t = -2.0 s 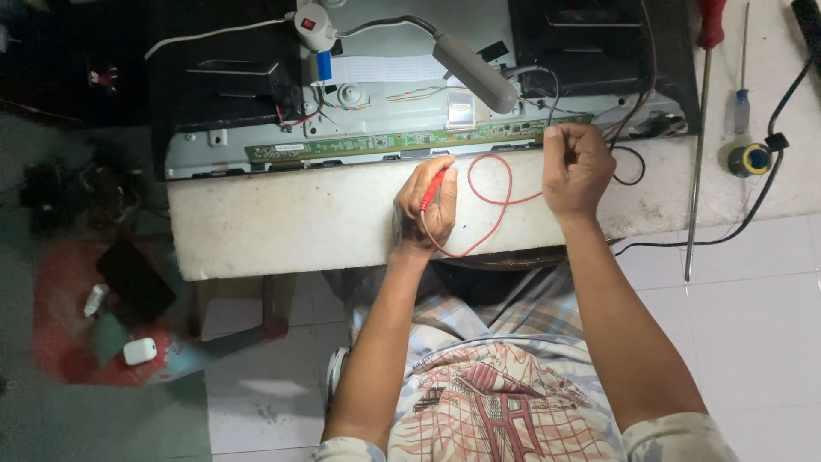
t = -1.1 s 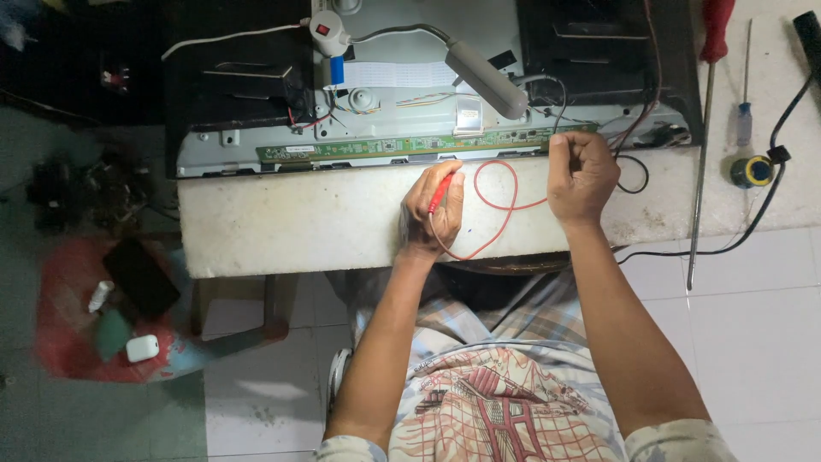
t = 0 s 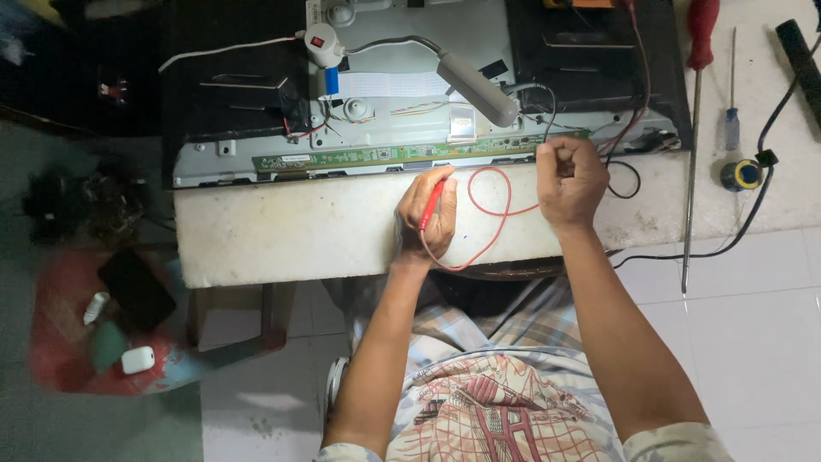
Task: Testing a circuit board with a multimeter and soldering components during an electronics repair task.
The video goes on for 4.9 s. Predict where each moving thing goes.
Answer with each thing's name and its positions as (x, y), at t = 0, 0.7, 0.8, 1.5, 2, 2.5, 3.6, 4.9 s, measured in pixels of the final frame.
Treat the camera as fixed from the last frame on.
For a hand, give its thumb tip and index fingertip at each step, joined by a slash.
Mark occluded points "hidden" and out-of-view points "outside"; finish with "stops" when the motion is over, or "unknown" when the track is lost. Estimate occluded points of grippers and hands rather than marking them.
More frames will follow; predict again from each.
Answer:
red multimeter probe: (431, 204) (442, 214) (439, 213) (439, 217) (441, 217) (454, 213) (402, 226) (399, 218)
left hand: (447, 180)/(450, 171) (447, 168)/(452, 150) (447, 170)/(453, 150) (447, 170)/(442, 132) (438, 172)/(439, 135) (433, 177)/(454, 140) (404, 171)/(410, 151) (419, 179)/(415, 182)
right hand: (542, 145)/(549, 147) (566, 139)/(572, 130) (577, 148)/(581, 131) (582, 159)/(583, 131) (583, 158)/(584, 132) (578, 150)/(577, 131) (515, 148)/(564, 127) (504, 174)/(508, 167)

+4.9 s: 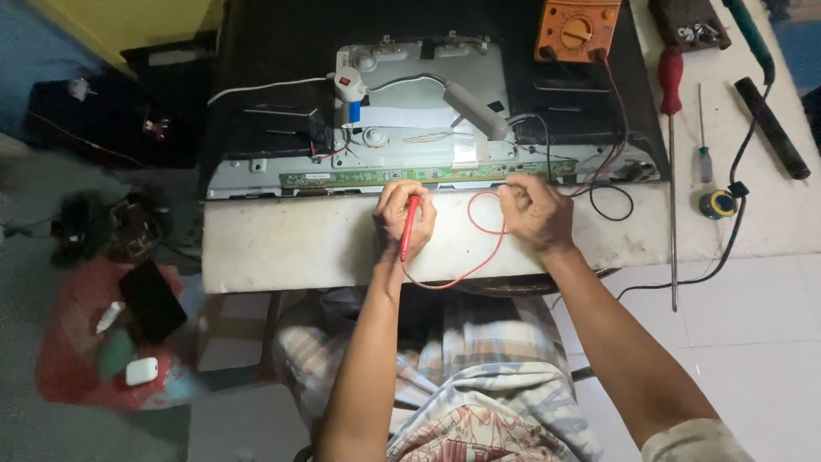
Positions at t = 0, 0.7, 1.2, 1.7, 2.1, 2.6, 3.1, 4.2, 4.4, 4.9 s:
red multimeter probe: (408, 228) (407, 227) (300, 228) (223, 204) (232, 215) (218, 223) (214, 242) (239, 255) (347, 246) (385, 219)
left hand: (427, 195)/(424, 197) (416, 195)/(416, 192) (292, 185)/(296, 180) (213, 174)/(203, 166) (211, 178)/(205, 170) (202, 182)/(201, 176) (204, 203)/(201, 191) (222, 201)/(226, 186) (355, 200)/(352, 192) (402, 193)/(402, 177)
right hand: (503, 192)/(507, 186) (458, 365)/(475, 381) (599, 189)/(611, 189) (593, 177)/(630, 154) (606, 177)/(632, 158) (598, 176)/(628, 157) (571, 189)/(621, 158) (585, 189)/(629, 170) (590, 200)/(628, 173) (549, 218)/(554, 208)

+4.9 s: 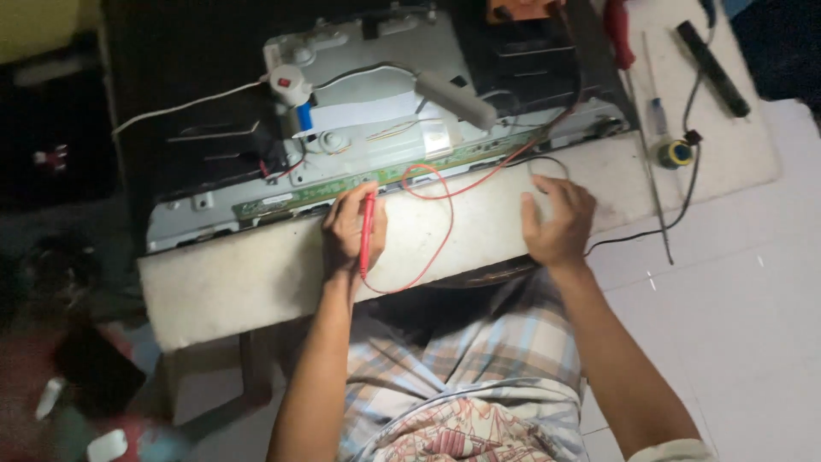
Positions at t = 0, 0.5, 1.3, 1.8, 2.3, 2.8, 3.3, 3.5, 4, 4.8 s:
red multimeter probe: (367, 232) (366, 230) (348, 234) (369, 218) (376, 218) (372, 215) (371, 217) (372, 217) (366, 219) (349, 223)
black multimeter probe: (489, 95) (483, 140) (472, 214) (471, 210) (459, 201) (450, 199) (448, 198) (448, 198) (445, 200) (451, 202)
left hand: (379, 200)/(376, 183) (380, 198)/(373, 185) (379, 200)/(378, 192) (385, 188)/(382, 174) (394, 191)/(392, 177) (393, 191)/(392, 177) (393, 190)/(392, 177) (391, 190)/(390, 177) (385, 191)/(384, 179) (368, 192)/(362, 178)
right hand: (530, 191)/(534, 180) (469, 145)/(485, 120) (439, 198)/(427, 189) (440, 187)/(433, 179) (429, 181)/(427, 173) (421, 183)/(419, 175) (422, 183)/(421, 174) (422, 182)/(422, 174) (414, 188)/(414, 177) (420, 189)/(420, 178)

